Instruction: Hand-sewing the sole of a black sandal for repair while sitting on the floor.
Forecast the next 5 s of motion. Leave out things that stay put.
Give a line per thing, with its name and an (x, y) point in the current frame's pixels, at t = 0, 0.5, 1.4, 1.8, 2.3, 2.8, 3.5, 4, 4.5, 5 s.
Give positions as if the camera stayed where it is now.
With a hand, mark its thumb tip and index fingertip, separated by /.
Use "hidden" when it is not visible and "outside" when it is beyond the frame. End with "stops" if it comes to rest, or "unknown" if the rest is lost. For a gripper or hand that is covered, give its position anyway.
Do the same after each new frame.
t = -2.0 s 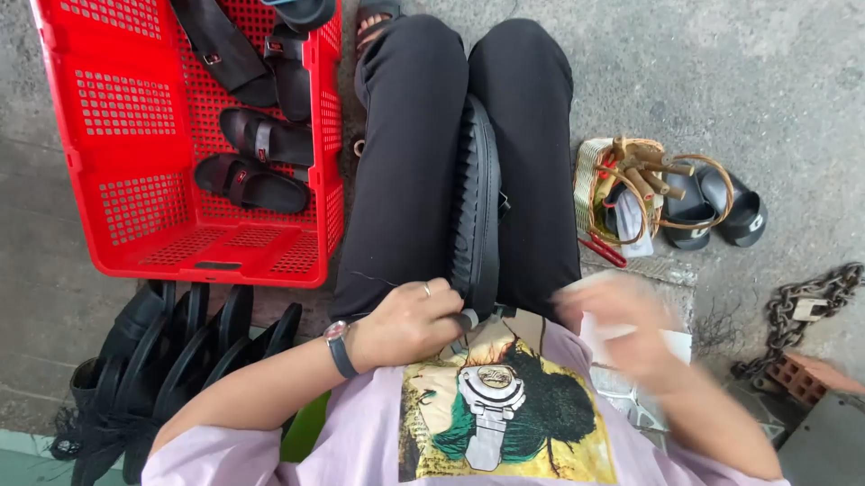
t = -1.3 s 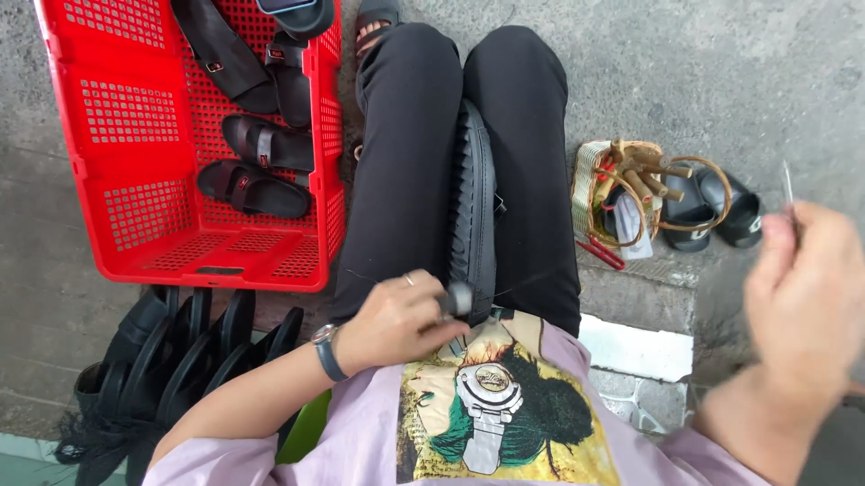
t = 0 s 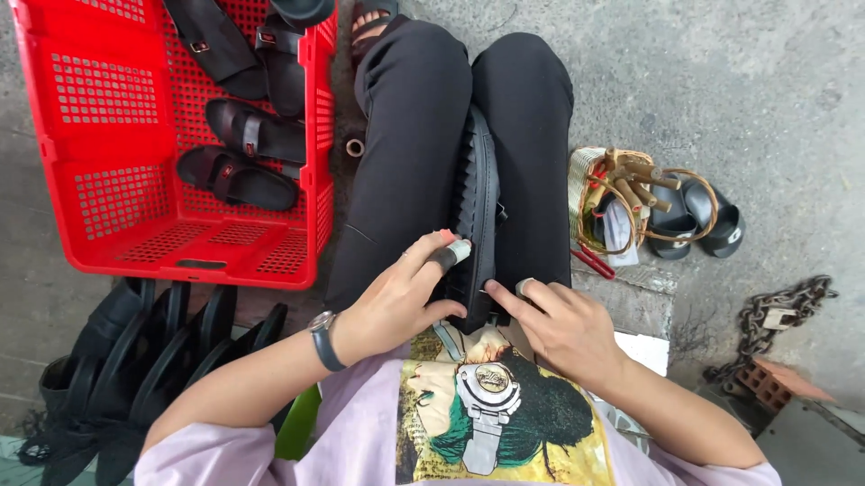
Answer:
sewing awl: (503, 297) (485, 289) (524, 312) (532, 311) (541, 311) (513, 285) (492, 282) (496, 289) (540, 306) (772, 214)
black sewing thread: (365, 238) (370, 254) (378, 284) (533, 286) (558, 269) (436, 253) hidden hidden (368, 277) (362, 294)
left hand: (470, 308)/(454, 256) (457, 311)/(430, 301) (489, 320)/(472, 325) (473, 325)/(439, 308) (462, 215)/(481, 231) (396, 168)/(390, 154) (479, 304)/(471, 235) (451, 284)/(448, 276) (495, 298)/(471, 305) (484, 333)/(451, 338)
right hand: (523, 309)/(493, 286) (489, 304)/(488, 287) (542, 329)/(521, 315) (727, 238)/(728, 241) (518, 312)/(505, 310) (528, 297)/(498, 276) (497, 296)/(494, 286) (493, 302)/(497, 277) (546, 336)/(514, 304) (747, 236)/(743, 232)

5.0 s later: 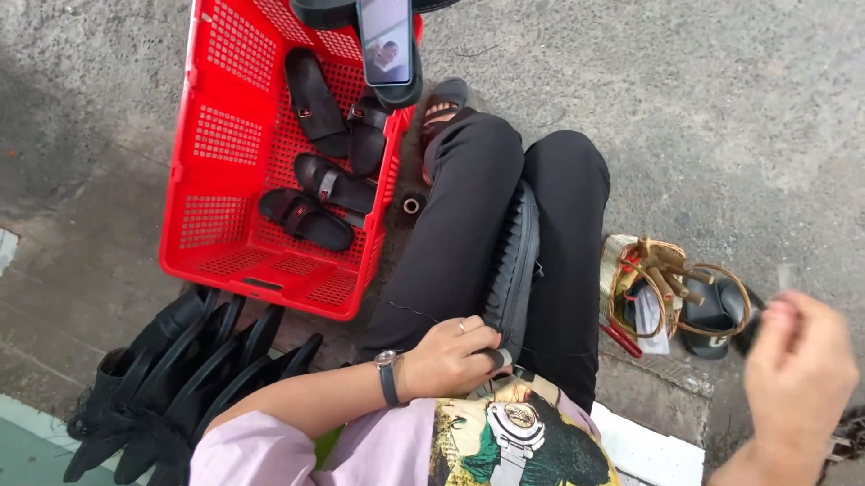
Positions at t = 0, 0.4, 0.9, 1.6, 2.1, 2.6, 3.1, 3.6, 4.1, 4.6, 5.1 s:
sewing awl: (785, 294) (538, 341) (547, 338) (560, 333) (573, 324) (622, 334) (562, 325) (592, 369) (587, 368) (564, 341) (543, 324)
black sewing thread: (412, 312) (418, 306) (569, 330) (507, 285) (470, 258) (546, 333) (484, 310) (423, 288) (445, 298) (510, 303) (574, 308)
left hand: (514, 364)/(483, 364) (517, 358)/(490, 357) (514, 354)/(484, 341) (507, 191)/(503, 233) (420, 181)/(432, 200) (447, 252)/(430, 239) (505, 321)/(510, 302) (538, 376)/(539, 368) (551, 377)/(561, 351) (515, 355)/(508, 266) (515, 352)/(515, 267)
right hand: (763, 311)/(760, 308) (552, 350)/(544, 337) unknown

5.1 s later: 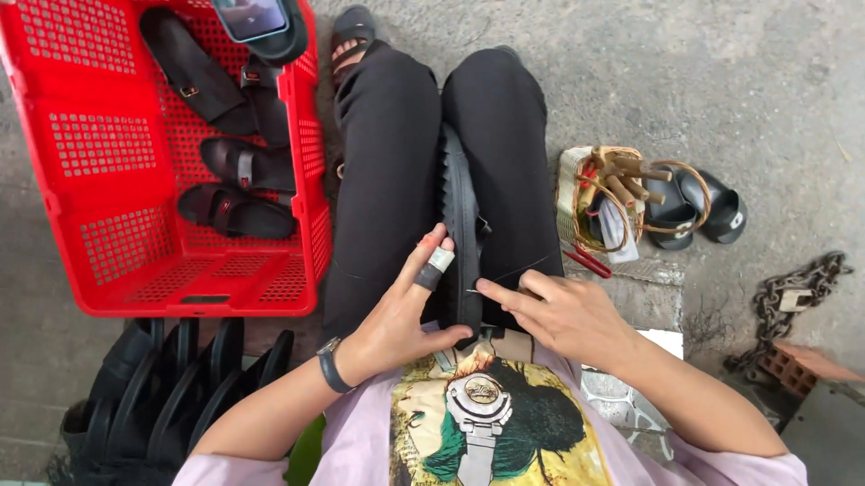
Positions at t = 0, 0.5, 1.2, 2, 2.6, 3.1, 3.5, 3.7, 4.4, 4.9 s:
black sandal with ridged sole: (461, 234) (460, 232) (465, 231) (466, 223) (474, 245) (471, 231) (474, 228) (473, 231) (467, 225) (471, 221)
sewing awl: (497, 294) (493, 291) (481, 289) (492, 287) (490, 300) (485, 287) (489, 291) (477, 293) (518, 310) (530, 320)
black sewing thread: (530, 266) (530, 266) hidden hidden hidden hidden hidden hidden (353, 303) (371, 290)
left hand: (475, 329)/(454, 239) (470, 330)/(454, 239) (469, 336)/(452, 247) (461, 356)/(436, 257) (465, 373)/(435, 264) (435, 329)/(413, 327) (437, 313)/(444, 296) (447, 309)/(435, 267) (481, 332)/(465, 325) (488, 335)/(472, 333)
right hand: (515, 308)/(479, 287) (517, 306)/(477, 282) (489, 307)/(482, 284) (497, 309)/(500, 288) (493, 320)/(499, 298) (491, 309)/(489, 284) (492, 304)/(488, 281) (482, 309)/(476, 288) (520, 335)/(502, 306) (504, 322)/(499, 313)

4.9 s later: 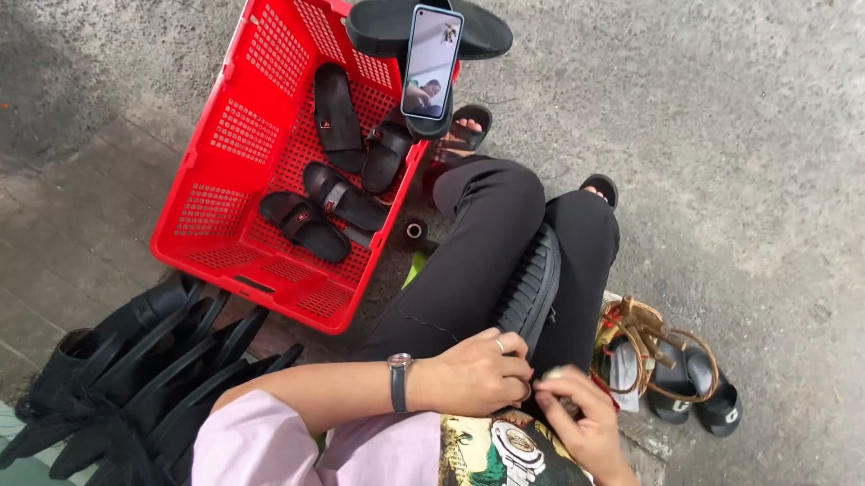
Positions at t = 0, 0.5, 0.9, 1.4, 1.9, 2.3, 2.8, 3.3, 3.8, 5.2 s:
sewing awl: (562, 401) (565, 419) (567, 409) (569, 396) (561, 371) (546, 361) (542, 356) (518, 349) (528, 351) (576, 388)
black sewing thread: (430, 325) (419, 319) (539, 375) hidden hidden hidden hidden hidden hidden (587, 297)
left hand: (529, 396)/(512, 392) (538, 391)/(538, 360) (511, 386)/(482, 348) (517, 325)/(526, 345) (539, 237)/(534, 263) (522, 367)/(535, 290) (517, 370)/(532, 296) (516, 365)/(517, 301) (500, 348)/(501, 324) (539, 293)/(546, 315)
right hand: (539, 395)/(537, 386) (557, 420)/(550, 408) (728, 374)/(753, 360) (547, 389)/(535, 379) (546, 368)/(538, 355) (557, 378)/(538, 348) (559, 374)/(530, 342) (530, 370)/(524, 346) (532, 368)/(533, 343) (553, 375)/(540, 369)

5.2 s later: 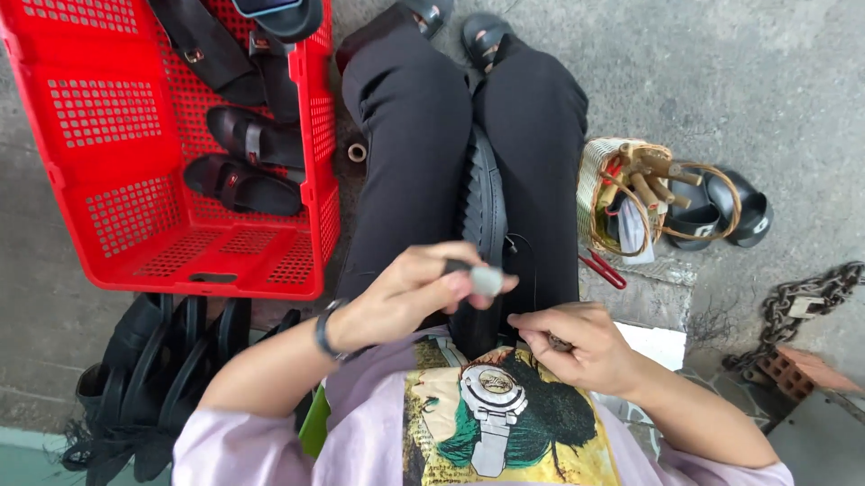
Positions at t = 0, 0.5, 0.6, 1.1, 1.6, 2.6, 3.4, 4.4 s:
sewing awl: (554, 339) (526, 299) (520, 302) (510, 299) (503, 299) (778, 266) (528, 294) (493, 281)
black sewing thread: (527, 263) (438, 291) (511, 262) (511, 262) (501, 265) (549, 289) (442, 257) hidden
left hand: (464, 271)/(484, 289) (412, 240)/(408, 219) (463, 305)/(461, 243) (480, 318)/(473, 243) (453, 329)/(464, 312) (487, 342)/(450, 320) (399, 174)/(387, 192) (476, 312)/(460, 247)
right hand: (525, 329)/(509, 325) (540, 312)/(503, 290) (537, 312)/(499, 291) (533, 317)/(500, 290) (501, 313)/(500, 287) (770, 290)/(763, 252) (541, 304)/(512, 278) (503, 292)/(501, 283)

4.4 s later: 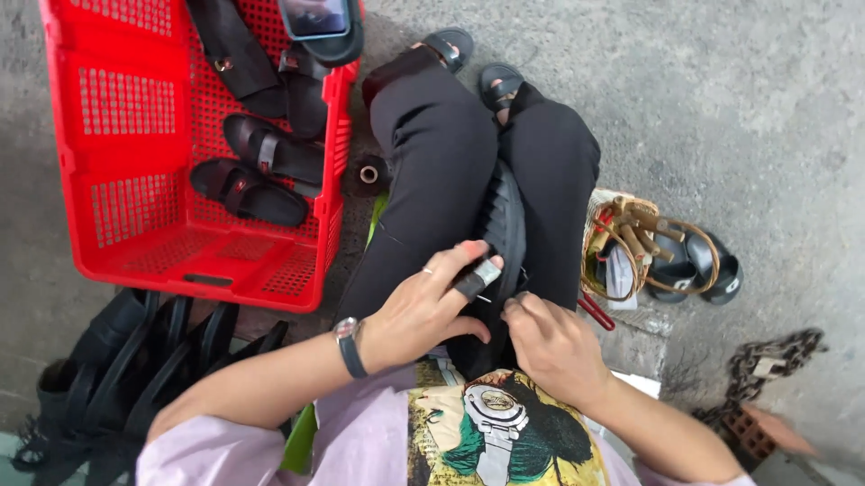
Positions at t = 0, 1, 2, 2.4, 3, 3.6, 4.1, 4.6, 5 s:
black sandal with ridged sole: (500, 257) (499, 267) (496, 271) (517, 254) (496, 271) (490, 275) (499, 282) (503, 272) (502, 280)
sewing awl: (506, 306) (573, 353) (562, 339) (557, 332) (539, 307) (499, 309) (514, 325) (585, 339) (572, 337)
black sewing thread: hidden (529, 324) (540, 324) hidden hidden hidden hidden (420, 305) (432, 311)
left hand: (488, 334)/(481, 270) (502, 341)/(492, 314) (490, 336)/(450, 320) (514, 211)/(508, 248) (488, 323)/(491, 247) (486, 338)/(491, 264) (477, 337)/(485, 319) (511, 328)/(504, 322) (496, 348)/(470, 357)
right hand: (514, 317)/(513, 308) (570, 357)/(553, 327) (600, 334)/(586, 313) (535, 319)/(525, 314) (549, 315)/(513, 294) (512, 323)/(501, 302) (514, 335)/(516, 312) (596, 348)/(554, 325) (655, 374)/(645, 350)

